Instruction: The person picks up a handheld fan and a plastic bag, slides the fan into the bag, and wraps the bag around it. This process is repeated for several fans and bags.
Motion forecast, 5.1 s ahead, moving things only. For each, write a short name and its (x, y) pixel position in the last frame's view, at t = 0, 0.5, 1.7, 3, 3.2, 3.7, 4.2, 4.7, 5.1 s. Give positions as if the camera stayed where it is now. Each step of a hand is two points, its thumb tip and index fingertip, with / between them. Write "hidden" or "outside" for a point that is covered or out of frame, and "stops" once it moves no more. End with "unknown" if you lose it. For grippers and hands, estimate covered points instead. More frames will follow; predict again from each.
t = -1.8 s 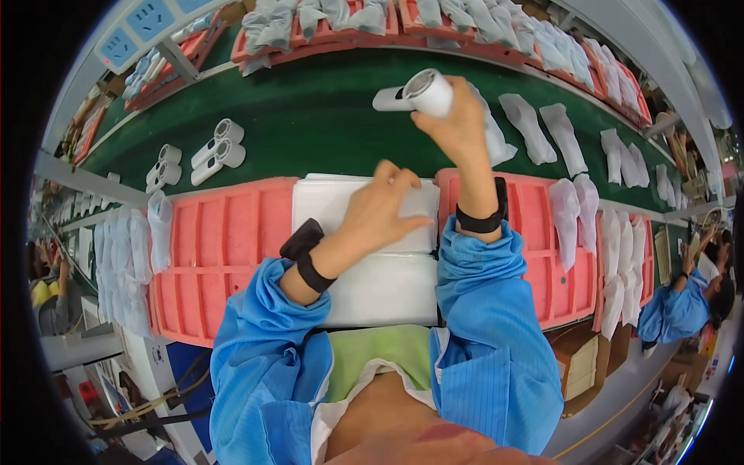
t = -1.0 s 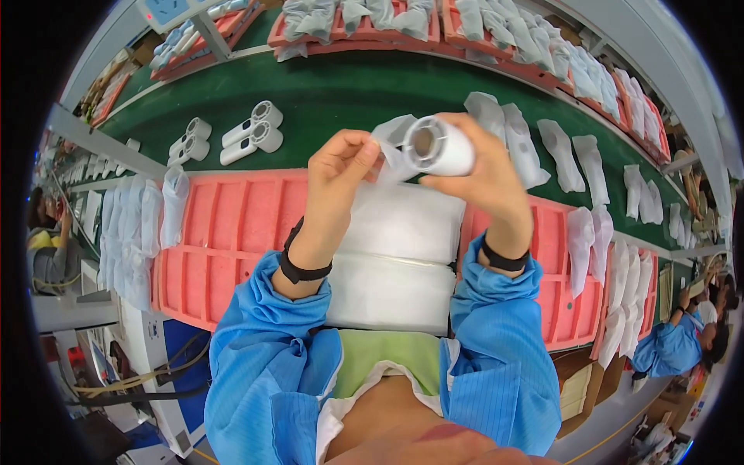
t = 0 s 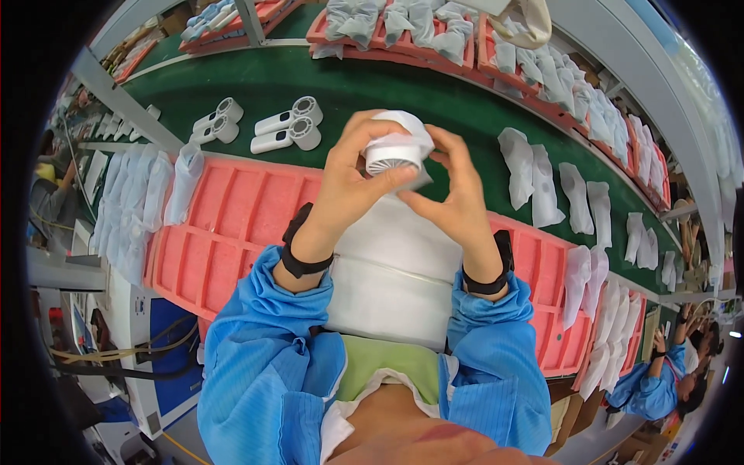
white handheld fan: (395, 151) (399, 145) hidden (549, 183) stops
translucent white plastic bag: (401, 142) (399, 143) hidden (549, 183) stops
white handheld fan: (287, 137) (287, 137) (497, 143) (423, 176) (434, 170) (436, 153) (416, 142) stops
translucent white plastic bag: hidden hidden (399, 230) (411, 163) (423, 162) (435, 150) (416, 140) stops
white handheld fan: (288, 117) (288, 117) (288, 117) (288, 117) (288, 117) (288, 117) (288, 117) (288, 117) (338, 133)
left hand: (414, 178)/(408, 134) (416, 173)/(402, 159) (456, 230)/(455, 199) (418, 184)/(416, 178) (424, 189)/(423, 181) (426, 189)/(433, 157) (398, 168)/(379, 123) (394, 153)/(378, 144) (369, 123)/(361, 119)
right hand: (403, 192)/(416, 142) (417, 177)/(425, 153) (478, 160)/(511, 136) (410, 195)/(427, 139) (419, 184)/(444, 130) (419, 174)/(448, 129) (404, 194)/(407, 153) (406, 190)/(417, 165) (420, 186)/(423, 178)

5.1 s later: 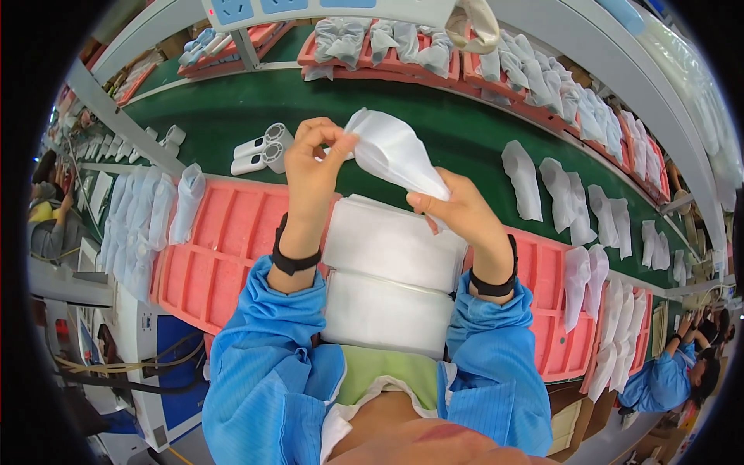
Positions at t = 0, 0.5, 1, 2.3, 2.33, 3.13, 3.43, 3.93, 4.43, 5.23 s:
white handheld fan: (398, 155) (474, 150) hidden (538, 187) stops
translucent white plastic bag: (395, 152) (471, 150) hidden (538, 187) stops
white handheld fan: (352, 158) (368, 162) (476, 149) (418, 179) (419, 180) (365, 168) (390, 163) (400, 157) (466, 151) (479, 162)
translucent white plastic bag: hidden (393, 242) (393, 242) (408, 170) (412, 170) (370, 161) (393, 161) (400, 155) (466, 148) (479, 161)
white handheld fan: (259, 160) (259, 160) (259, 160) (259, 160) (259, 160) (259, 160) (259, 160) (259, 160) (316, 170) (506, 176)
left hand: (356, 141)/(349, 138) (387, 174)/(381, 153) (441, 258)/(441, 240) (408, 196)/(407, 189) (408, 196)/(407, 190) (389, 189)/(383, 150) (372, 182)/(349, 148) (365, 162)/(350, 155) (346, 177)/(335, 149) (441, 261)/(441, 246)
right hand: (408, 198)/(412, 190) (434, 179)/(456, 150) (462, 163)/(482, 135) (415, 197)/(424, 140) (415, 198)/(423, 141) (382, 207)/(398, 158) (387, 210)/(388, 176) (400, 200)/(408, 178) (443, 182)/(463, 157) (485, 181)/(512, 148)

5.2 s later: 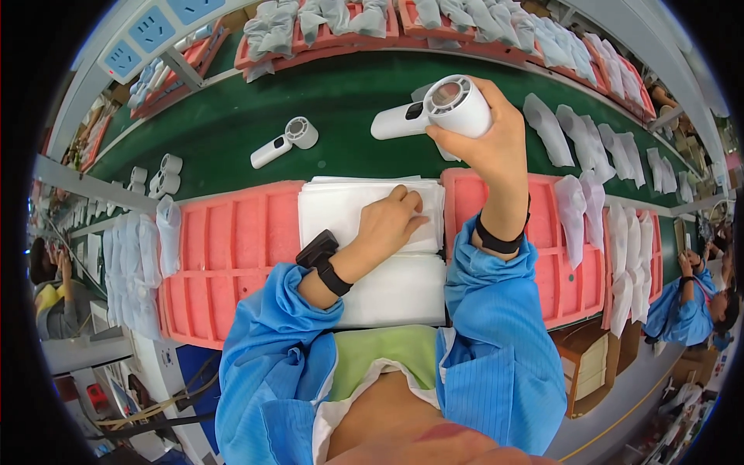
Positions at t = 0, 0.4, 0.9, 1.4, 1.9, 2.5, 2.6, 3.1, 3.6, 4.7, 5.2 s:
white handheld fan: (432, 114) (464, 143) (330, 164) (333, 148) (271, 161) (296, 142) (309, 140) (316, 135) (306, 142) (413, 119) (413, 119)
translucent white plastic bag: (366, 215) (367, 209) (325, 157) (338, 138) (307, 147) (317, 137) (316, 137) (322, 132) (311, 139) (413, 119) (413, 119)
white handheld fan: (285, 142) (285, 142) (285, 142) (285, 142) (285, 142) (285, 142) (285, 142) (285, 142) hidden (358, 136) (423, 97)
left hand: (420, 222)/(416, 207) (390, 183)/(384, 186) (308, 145)/(314, 148) (363, 187)/(362, 172) (338, 168)/(312, 129) (352, 167)/(330, 155) (348, 166)/(326, 159) (336, 162)/(319, 159) (320, 152)/(300, 146) (423, 219)/(416, 209) (408, 197)/(402, 195)
right hand: (433, 128)/(454, 85) (486, 166)/(492, 110) (357, 186)/(338, 133) (361, 163)/(353, 106) (344, 187)/(340, 134) (354, 175)/(360, 151) (355, 174)/(360, 150) (353, 168)/(365, 147) (353, 165)/(366, 150) (377, 145)/(387, 108) (427, 114)/(448, 84)

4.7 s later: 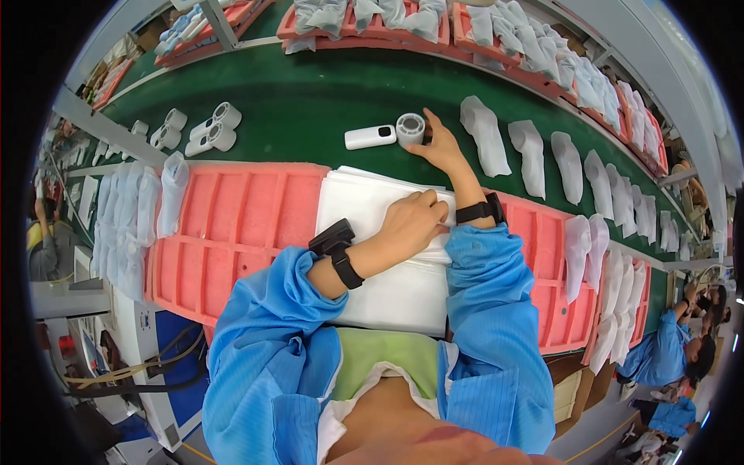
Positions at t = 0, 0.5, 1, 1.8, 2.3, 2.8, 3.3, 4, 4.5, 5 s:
white handheld fan: (387, 134) (467, 111) (441, 170) (395, 129) (282, 153) (322, 132) (442, 99) (515, 150) stops
translucent white plastic bag: (378, 212) (392, 217) (410, 179) (399, 122) (337, 142) (342, 129) (444, 99) (515, 150) stops
white handheld fan: (212, 141) (212, 141) (212, 141) (212, 141) (212, 141) (212, 141) (212, 141) (267, 140) (445, 121) (508, 160)
left hand: (441, 231)/(437, 220) (434, 207)/(428, 203) (394, 154)/(394, 158) (407, 190)/(426, 170) (388, 181)/(379, 130) (394, 165)/(377, 148) (279, 123)/(261, 114) (313, 142)/(297, 127) (426, 190)/(413, 166) (434, 219)/(429, 210)
right hand: (407, 148)/(423, 114) (474, 132)/(497, 107) (468, 203)/(477, 147) (403, 160)/(438, 94) (381, 190)/(391, 126) (397, 169)/(403, 140) (448, 137)/(458, 123) (394, 157)/(400, 122) (437, 135)/(457, 105) (509, 173)/(529, 126)

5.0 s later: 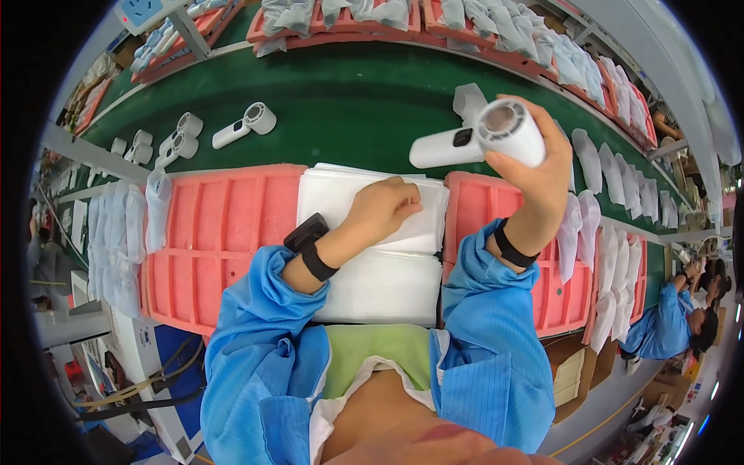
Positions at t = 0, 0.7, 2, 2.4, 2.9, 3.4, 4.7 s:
white handheld fan: (479, 139) (323, 154) (236, 156) (295, 135) (397, 93) (456, 119) (456, 119)
translucent white plastic bag: (372, 209) (337, 141) (301, 136) (289, 134) (399, 93) (456, 119) (456, 119)
white handheld fan: (244, 126) (244, 126) (244, 126) (244, 126) (244, 126) (287, 135) (439, 143)
translucent white plastic bag: hidden hidden hidden hidden (365, 208) (365, 208) (370, 173)
left hand: (417, 207)/(410, 199) (322, 128)/(327, 129) (342, 161)/(323, 112) (351, 147)/(327, 129) (302, 116)/(284, 104) (331, 146)/(317, 110) (370, 145)/(369, 148)
right hand: (484, 153)/(503, 103) (375, 179)/(374, 117) (359, 173)/(354, 134) (372, 154)/(378, 132) (414, 130)/(422, 117) (378, 146)/(383, 109) (462, 175)/(458, 117)

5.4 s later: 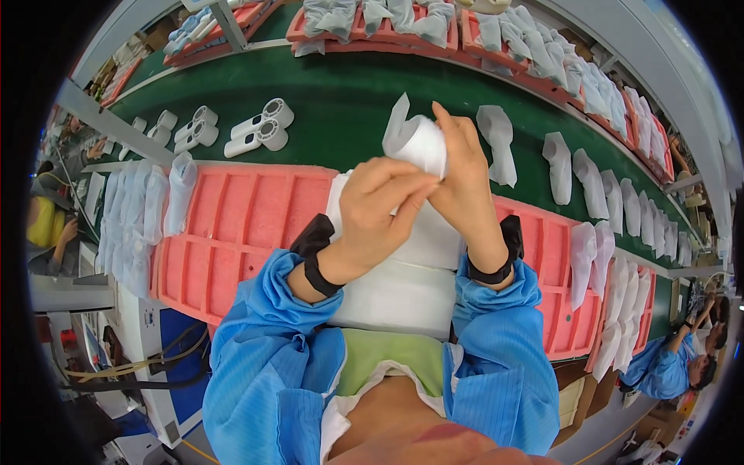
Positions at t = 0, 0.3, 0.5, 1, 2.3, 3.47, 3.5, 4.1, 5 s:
white handheld fan: (418, 145) (375, 147) (346, 148) (371, 134) (377, 137) (487, 113) stops
translucent white plastic bag: (410, 137) (384, 142) (371, 137) (378, 131) (378, 134) (487, 113) stops
white handheld fan: (257, 139) (257, 139) (257, 139) (257, 139) (257, 139) (492, 139) (498, 142) (451, 160) (402, 146)
translucent white plastic bag: hidden hidden hidden hidden (391, 221) (394, 220) (395, 220) (404, 177) (406, 141)
left hand: (418, 190)/(428, 166) (406, 165)/(410, 124) (390, 168)/(384, 123) (391, 157)/(375, 142) (333, 112)/(321, 113) (447, 237)/(440, 221) (447, 235)/(440, 220) (395, 151)/(400, 155) (408, 170)/(414, 129)
right hand: (416, 165)/(431, 109) (399, 173)/(417, 121) (392, 171)/(403, 123) (399, 169)/(410, 142) (411, 169)/(423, 148) (482, 148)/(505, 115) (489, 153)/(512, 118) (449, 190)/(464, 130) (405, 170)/(423, 124)

